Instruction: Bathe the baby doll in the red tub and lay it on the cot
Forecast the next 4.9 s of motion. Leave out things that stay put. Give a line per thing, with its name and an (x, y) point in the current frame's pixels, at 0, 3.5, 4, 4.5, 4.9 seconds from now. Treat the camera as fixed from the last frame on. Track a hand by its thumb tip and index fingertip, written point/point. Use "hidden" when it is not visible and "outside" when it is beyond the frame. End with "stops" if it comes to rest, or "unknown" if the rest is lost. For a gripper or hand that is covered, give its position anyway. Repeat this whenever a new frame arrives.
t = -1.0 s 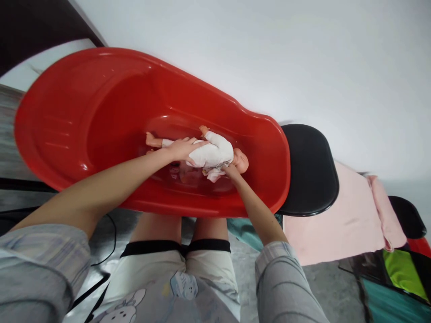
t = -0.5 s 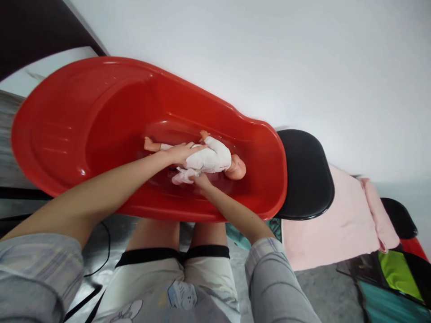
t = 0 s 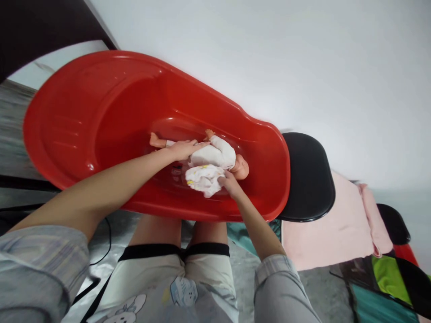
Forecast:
baby doll in white suit: (211, 153) hidden (203, 161) stops
white washcloth: (205, 179) (167, 179) stops

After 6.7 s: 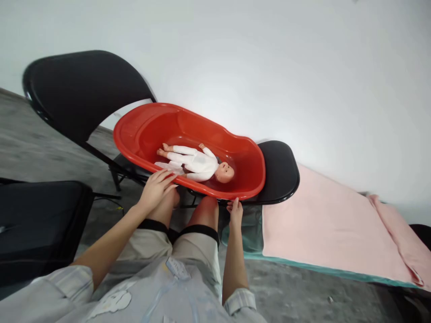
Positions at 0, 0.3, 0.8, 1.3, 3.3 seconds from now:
white washcloth: (171, 167) (171, 167) (171, 167) (171, 167) (194, 160)
left hand: (174, 183)/(177, 177) (179, 178)/(181, 176) (181, 179)/(182, 177) (182, 181)/(184, 178) (180, 139)/(183, 141)
right hand: (237, 196)/(231, 201) (236, 196)/(232, 200) (237, 194)/(233, 200) (240, 196)/(236, 202) (195, 153)/(196, 150)

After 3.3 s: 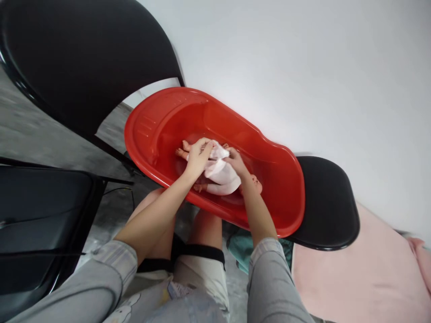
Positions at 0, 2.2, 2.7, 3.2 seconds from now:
white washcloth: (219, 165) (252, 149) (243, 151) (235, 153)
left hand: (212, 143)/(216, 147) (232, 141)/(241, 153) (234, 142)/(241, 153) (233, 140)/(245, 151)
right hand: (222, 158)/(223, 154) (251, 152)/(250, 149) unknown

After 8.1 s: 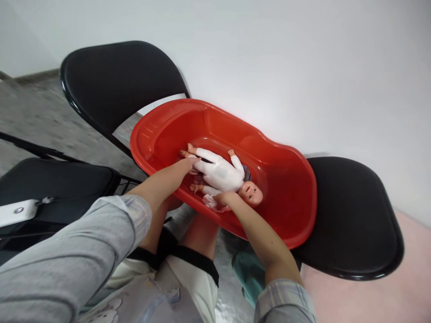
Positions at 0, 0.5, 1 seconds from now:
white washcloth: hidden (212, 167) (229, 160)

